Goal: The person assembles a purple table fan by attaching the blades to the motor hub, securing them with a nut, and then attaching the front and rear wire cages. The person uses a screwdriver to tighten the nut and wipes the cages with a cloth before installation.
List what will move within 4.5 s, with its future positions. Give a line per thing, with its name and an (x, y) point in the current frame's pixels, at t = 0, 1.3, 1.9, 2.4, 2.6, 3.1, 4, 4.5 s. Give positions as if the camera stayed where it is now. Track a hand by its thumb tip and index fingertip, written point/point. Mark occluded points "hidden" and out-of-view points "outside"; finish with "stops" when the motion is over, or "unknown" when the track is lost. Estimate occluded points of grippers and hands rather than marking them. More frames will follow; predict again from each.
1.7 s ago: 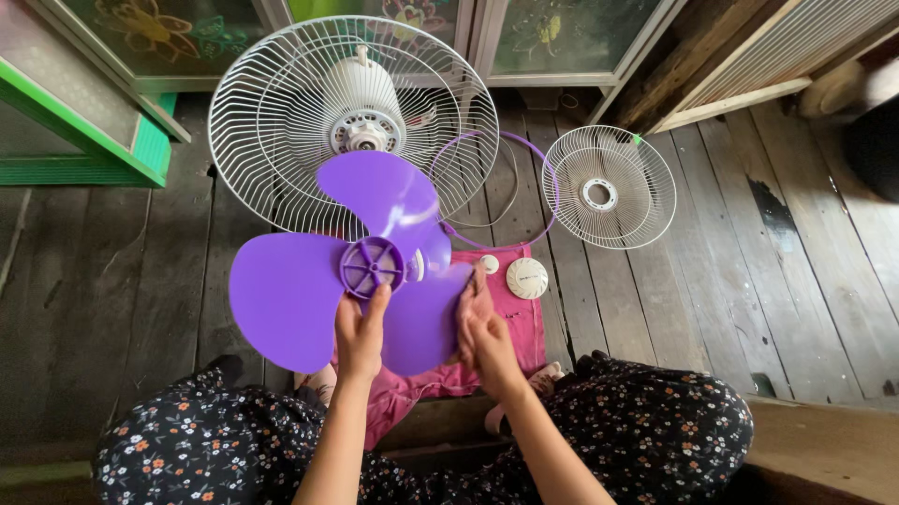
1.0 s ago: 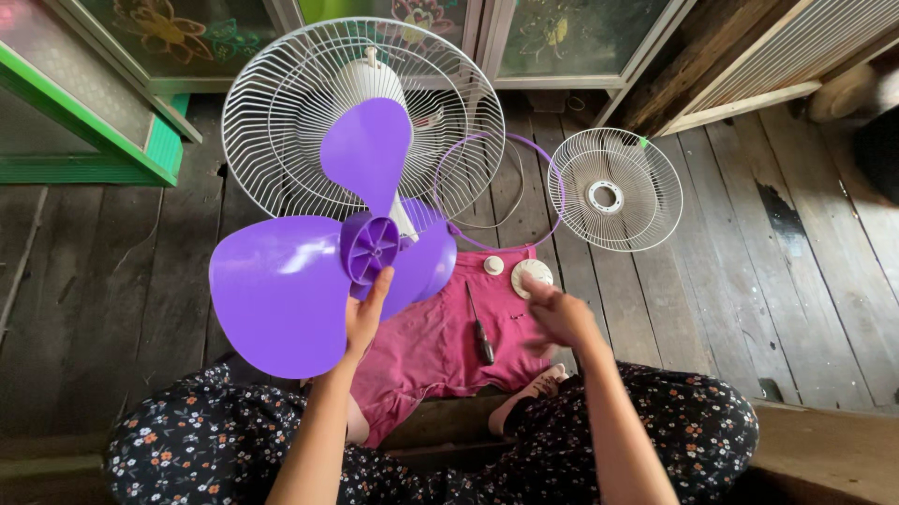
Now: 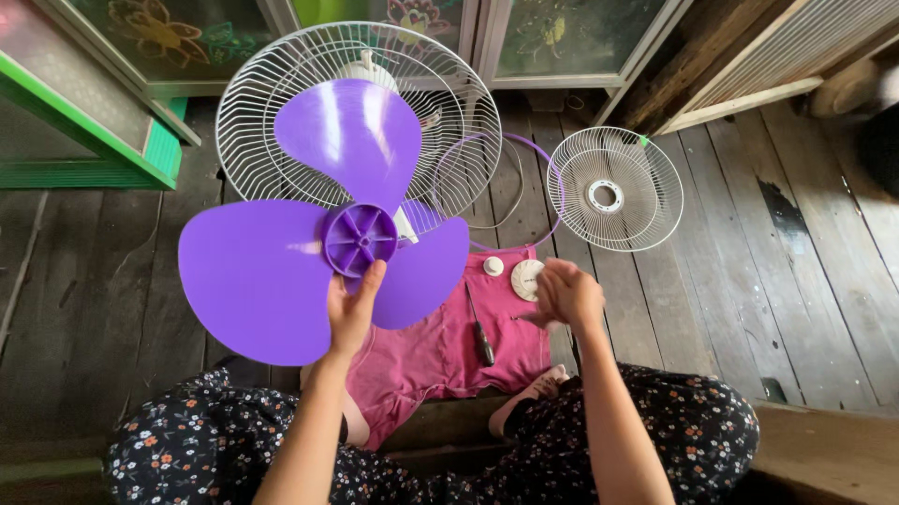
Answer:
purple three-blade fan propeller: (360, 240) (382, 234) (398, 271) (409, 258) (387, 220) (366, 186) (368, 188) (388, 189)
salmon-pink wiping rag: (548, 300) (582, 297) (533, 343) stops
left hand: (378, 264)/(372, 246) (392, 268)/(375, 263) (386, 287)/(402, 278) (294, 245)/(243, 194) (326, 257)/(320, 206) (350, 203)/(338, 188) (354, 205)/(342, 192) (264, 159)/(245, 136)
right hand: (548, 276)/(555, 268) (577, 277)/(600, 278) (502, 235)/(484, 215) (500, 244)/(491, 234) (485, 213)/(477, 203) (455, 178)/(451, 161) (357, 212)/(374, 161) (370, 210)/(408, 163)

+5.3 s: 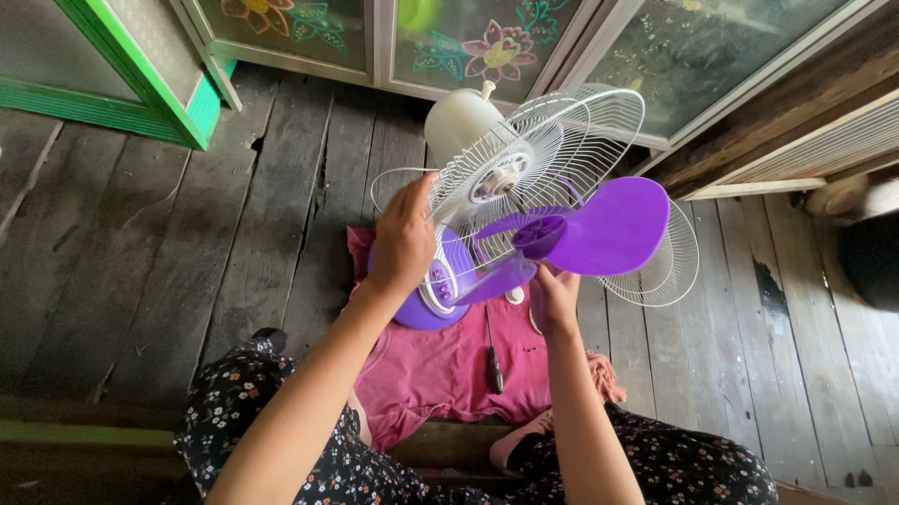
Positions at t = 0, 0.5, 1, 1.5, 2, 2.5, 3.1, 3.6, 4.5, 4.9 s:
purple three-blade fan propeller: (542, 236) (579, 263) (599, 287) (609, 299) (618, 308) (624, 314) (616, 329) (622, 338) (609, 326) (568, 245)
table fan body with rear wire cage: (494, 180) (528, 210) (542, 232) (548, 244) (553, 254) (553, 262) (567, 279) (572, 285) (566, 276) (553, 211)
left hand: (423, 206)/(430, 175) (486, 263)/(504, 229) (523, 298)/(538, 271) (540, 317)/(560, 293) (547, 360)/(575, 323) (549, 373)/(580, 342) (570, 418)/(599, 388) (570, 433)/(599, 406) (542, 406)/(585, 376) (473, 237)/(523, 213)
right hand: (532, 262)/(546, 235) (576, 293)/(585, 263) (598, 315)/(608, 279) (605, 318)/(599, 307) (610, 328)/(602, 320) (613, 316)/(599, 303) (609, 320)/(592, 314) (617, 337)/(601, 333) (617, 330)/(594, 315) (575, 272)/(599, 247)

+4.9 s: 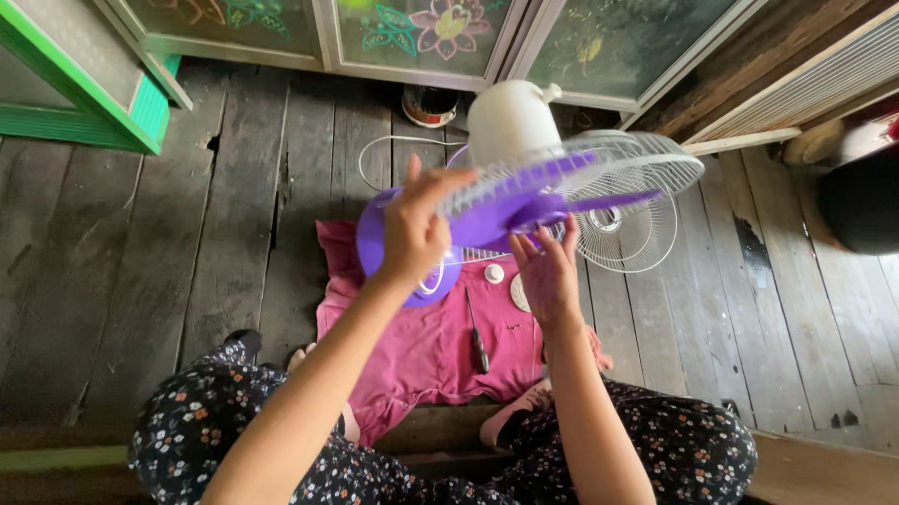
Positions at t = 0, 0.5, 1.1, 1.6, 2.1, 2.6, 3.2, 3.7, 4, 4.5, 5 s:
purple three-blade fan propeller: (534, 210) (451, 163) (439, 169) (438, 171) (438, 174) (449, 179) stops
table fan body with rear wire cage: (514, 177) (436, 142) (424, 144) (431, 145) (433, 145) (441, 156) stops
small white blade nut: (494, 274) (494, 274) (494, 274) (494, 274) (494, 274) (494, 274) (494, 274) (494, 274) (494, 274) (490, 302) (506, 295)
left hand: (431, 205)/(475, 175) (322, 158)/(337, 109) (352, 109)/(336, 84) (341, 88)/(341, 86) (343, 89)/(342, 85) (312, 138)/(274, 101) (426, 266)/(425, 255) (439, 270)/(442, 260) (429, 262)/(429, 254) (423, 252)/(423, 248) (397, 235)/(385, 225)
right hand: (542, 236)/(566, 211) (467, 198)/(492, 152) (424, 181)/(468, 160) (422, 182)/(460, 175) (422, 189)/(461, 171) (469, 255)/(498, 223) (521, 333)/(519, 325) (533, 342)/(534, 334) (507, 315)/(510, 292) (489, 314)/(484, 302) (506, 295)/(512, 290)

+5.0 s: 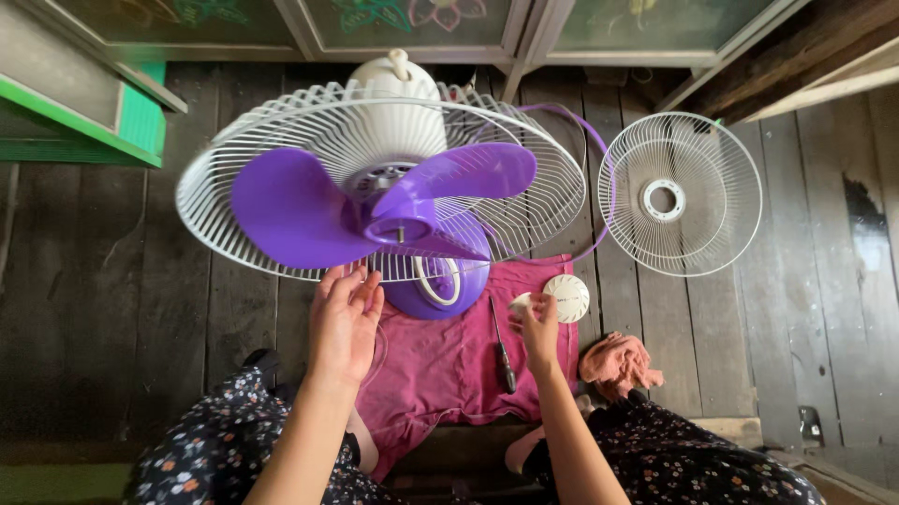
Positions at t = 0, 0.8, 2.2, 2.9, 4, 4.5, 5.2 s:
purple three-blade fan propeller: (398, 219) (398, 219) (410, 204) stops
table fan body with rear wire cage: (392, 180) (412, 156) (389, 174) stops
small white blade nut: (521, 303) (434, 246) (417, 233) (416, 235) (424, 231) stops
left hand: (357, 274)/(349, 256) (327, 245)/(295, 239) (386, 233)/(400, 174) (386, 233)/(399, 173) (393, 233)/(400, 176) stops
right hand: (522, 302)/(529, 294) (424, 266)/(440, 243) (409, 249)/(419, 228) (404, 250)/(423, 228) (410, 241)/(438, 221) (409, 246)/(431, 223) (411, 239)/(442, 218)

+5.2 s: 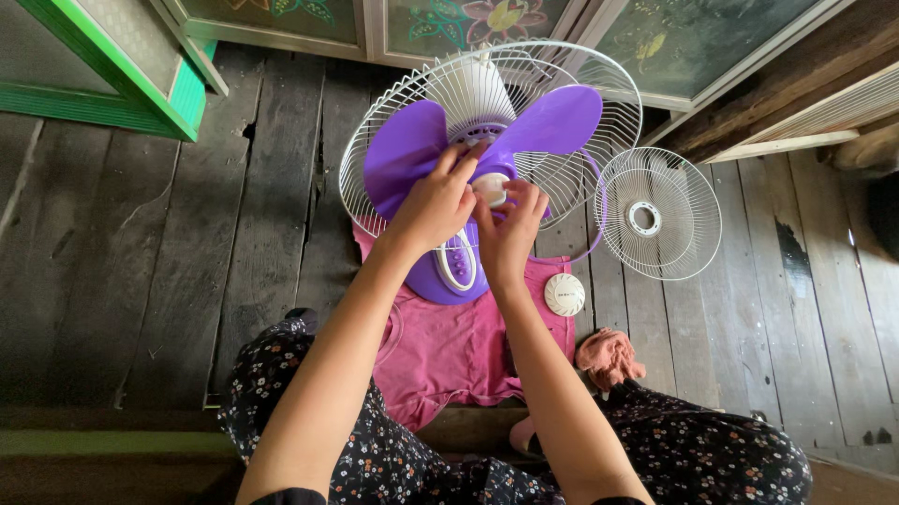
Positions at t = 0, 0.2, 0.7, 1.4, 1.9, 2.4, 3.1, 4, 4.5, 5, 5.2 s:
right hand: (477, 197)/(508, 179) (477, 203)/(506, 180) (479, 203)/(505, 183) (480, 193)/(511, 185) (483, 194)/(509, 187) (478, 199)/(511, 187) (479, 202)/(500, 185) (484, 200)/(512, 181) (486, 192)/(514, 183) (500, 191)/(514, 189) (491, 192)/(511, 184)

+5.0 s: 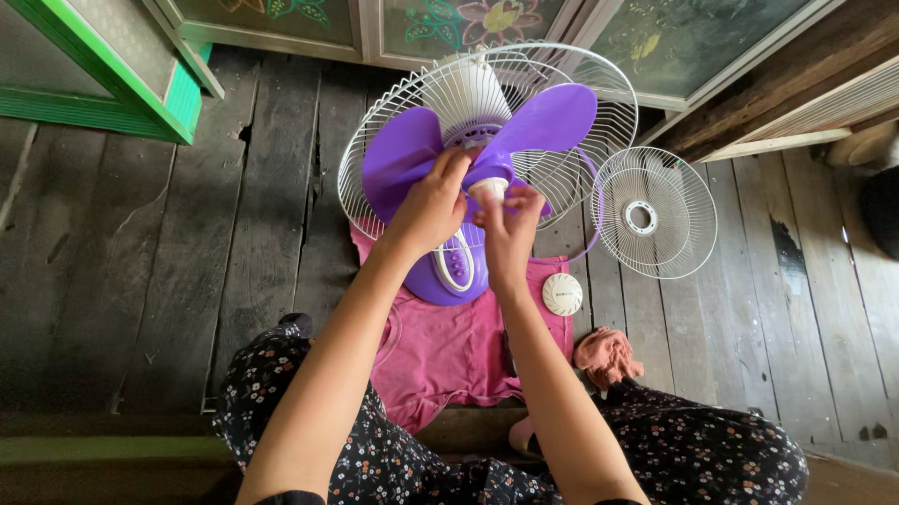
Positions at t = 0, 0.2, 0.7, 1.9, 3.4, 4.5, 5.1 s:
left hand: (459, 195)/(470, 148) (459, 193)/(473, 146) (461, 191)/(476, 144) (462, 186)/(470, 154) (459, 186)/(475, 151) (467, 187)/(475, 147) (474, 178)/(474, 148)
right hand: (496, 191)/(510, 189) (486, 193)/(506, 185) (492, 195)/(506, 193) (480, 197)/(506, 189) (478, 196)/(501, 185) (480, 195)/(505, 184) (479, 204)/(493, 183)

